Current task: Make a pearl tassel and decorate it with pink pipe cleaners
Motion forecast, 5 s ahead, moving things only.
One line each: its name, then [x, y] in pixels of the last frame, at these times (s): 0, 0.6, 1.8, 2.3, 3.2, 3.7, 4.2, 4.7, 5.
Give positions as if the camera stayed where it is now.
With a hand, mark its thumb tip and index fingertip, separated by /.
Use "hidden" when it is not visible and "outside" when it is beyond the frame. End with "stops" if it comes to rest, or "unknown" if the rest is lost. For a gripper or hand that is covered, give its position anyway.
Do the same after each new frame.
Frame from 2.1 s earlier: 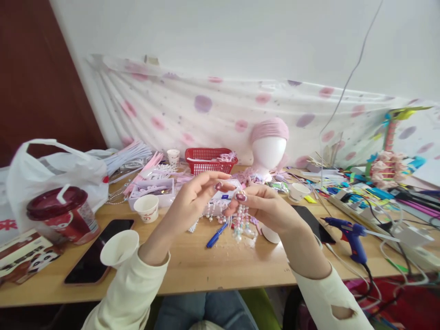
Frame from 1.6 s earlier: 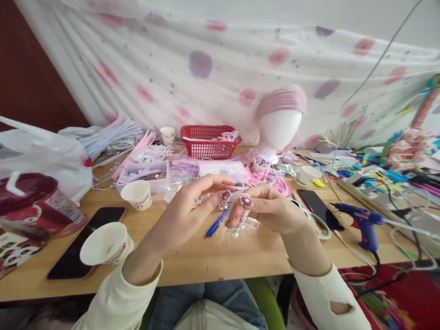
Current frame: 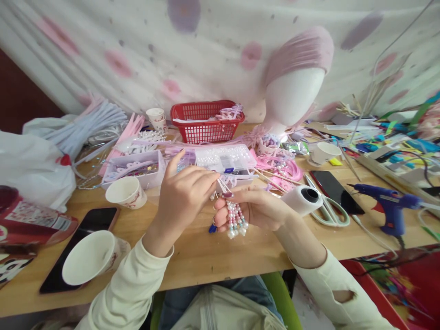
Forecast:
pearl bead tassel: [235, 218] [235, 215] [225, 217] [227, 222] [221, 213] [223, 220] [223, 216] [225, 211] [223, 221]
left hand: [214, 177]/[221, 180] [205, 172]/[217, 172] [208, 204]/[216, 203] [213, 207]/[221, 211] [214, 206]/[218, 208] [213, 203]/[219, 203] [214, 203]/[216, 202] [209, 207]/[215, 204] [202, 191]/[211, 195]
right hand: [226, 198]/[219, 208] [226, 196]/[219, 205] [217, 196]/[209, 200] [216, 200]/[206, 202] [215, 198]/[208, 194] [213, 196]/[210, 198] [216, 194]/[209, 194] [221, 189]/[218, 197] [215, 206]/[209, 220]

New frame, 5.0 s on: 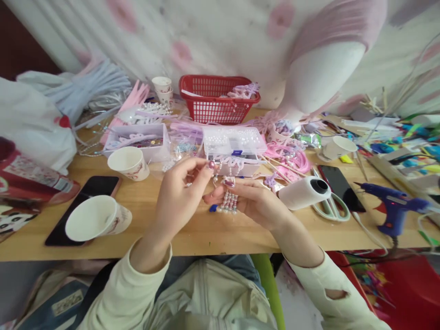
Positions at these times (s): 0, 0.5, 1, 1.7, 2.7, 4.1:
pearl bead tassel: [229, 200] [237, 224] [240, 228] [233, 219] [233, 199] [248, 208]
thin white cord: hidden hidden hidden hidden [216, 168] [243, 191]
left hand: [210, 168]/[218, 173] [223, 196]/[246, 197] [225, 197]/[259, 185] [222, 197]/[245, 186] [198, 169]/[212, 151] [229, 172]/[236, 217]
right hand: [224, 183]/[215, 197] [225, 221]/[221, 250] [231, 219]/[226, 245] [223, 206]/[220, 219] [228, 178]/[226, 187] [241, 209]/[243, 224]

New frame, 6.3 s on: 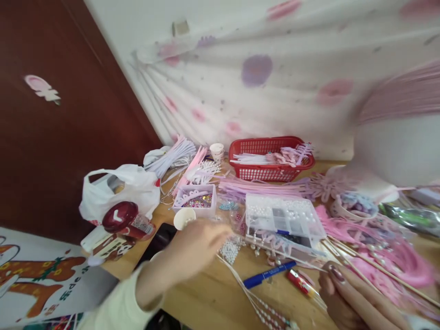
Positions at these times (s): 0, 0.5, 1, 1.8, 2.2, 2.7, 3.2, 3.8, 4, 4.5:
looped pink and lilac pipe cleaner piece: [193, 194] [198, 191] [181, 180] [225, 289] [274, 302] [228, 268] [251, 282] [262, 290] [265, 285] [283, 293]
thin white cord: hidden hidden [291, 263] [289, 285] [290, 296] [282, 287] [305, 285] [306, 301] [299, 302] [304, 316]
left hand: [224, 232]/[229, 244] [198, 197]/[191, 198] [183, 187]/[185, 184] [234, 303]/[240, 297] [288, 310]/[296, 311] [234, 274]/[246, 266] [257, 289]/[274, 282] [274, 306]/[287, 294] [280, 306]/[281, 284] [277, 303]/[287, 280]

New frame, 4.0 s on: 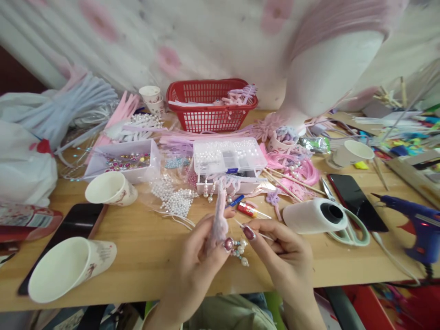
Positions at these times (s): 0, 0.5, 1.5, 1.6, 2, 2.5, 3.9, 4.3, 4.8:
looped pink and lilac pipe cleaner piece: [219, 223] [236, 222] [196, 224] [209, 218] [257, 208] [241, 220] [257, 260] [257, 271] [250, 251]
thin white cord: [249, 223] [253, 232] [234, 215] [232, 225] [256, 214] [220, 220] hidden [268, 222] [251, 234]
left hand: [232, 234]/[233, 215] [230, 232]/[238, 209] [199, 192]/[198, 199] [209, 193]/[208, 202] [244, 203]/[242, 214] [169, 212]/[172, 223] [241, 230]/[240, 260] [254, 251]/[251, 286] [237, 216]/[235, 178]
right hand: [243, 228]/[240, 232] [243, 233]/[235, 236] [248, 226]/[247, 208] [243, 231]/[244, 211] [239, 221]/[231, 222] [250, 219]/[243, 219] [262, 217]/[252, 232] [241, 242]/[237, 261] [257, 246]/[250, 261]

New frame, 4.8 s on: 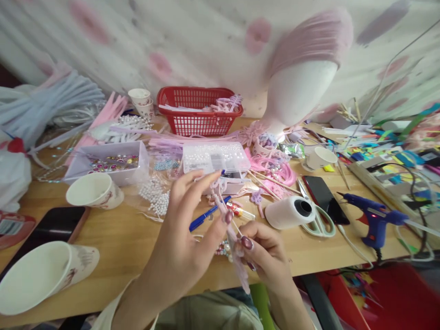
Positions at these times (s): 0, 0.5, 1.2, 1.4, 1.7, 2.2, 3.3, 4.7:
looped pink and lilac pipe cleaner piece: [232, 238] [228, 247] [213, 247] [208, 241] [214, 239] [214, 252] [218, 245] [221, 217]
thin white cord: [236, 227] [233, 224] [233, 227] [233, 226] [235, 224] [233, 233] [228, 229] [230, 220]
left hand: [223, 211]/[221, 177] [231, 237]/[197, 198] [219, 237]/[224, 242] [221, 236]/[224, 247] [223, 234]/[230, 240] [223, 241]/[235, 243] [215, 233]/[224, 235] [214, 226]/[222, 222]
right hand: [240, 237]/[235, 252] [239, 226]/[231, 244] [235, 227]/[235, 245] [234, 229]/[233, 246] [234, 232]/[235, 243] [234, 238]/[236, 253] [233, 231]/[227, 232] [232, 219]/[228, 229]

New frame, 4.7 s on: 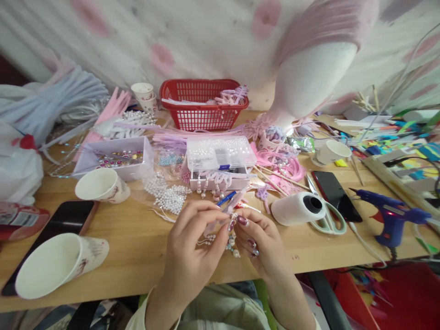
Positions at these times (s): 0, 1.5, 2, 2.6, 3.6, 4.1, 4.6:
looped pink and lilac pipe cleaner piece: [225, 213] [225, 212] [232, 208] [226, 201] [229, 194] [226, 197] [224, 197]
thin white cord: [234, 216] [224, 219] [231, 230] [254, 245] [230, 228] [237, 218] [235, 221]
left hand: [219, 222]/[227, 218] [211, 215]/[214, 239] [221, 212]/[230, 227] [239, 229]/[247, 252] [211, 226]/[215, 250] [234, 219]/[231, 240] [232, 228]/[233, 249]
right hand: [237, 216]/[233, 225] [236, 214]/[232, 217] [236, 217]/[239, 211] [235, 215]/[233, 212] [242, 210]/[234, 200] [237, 215]/[228, 208] [234, 214]/[226, 207]

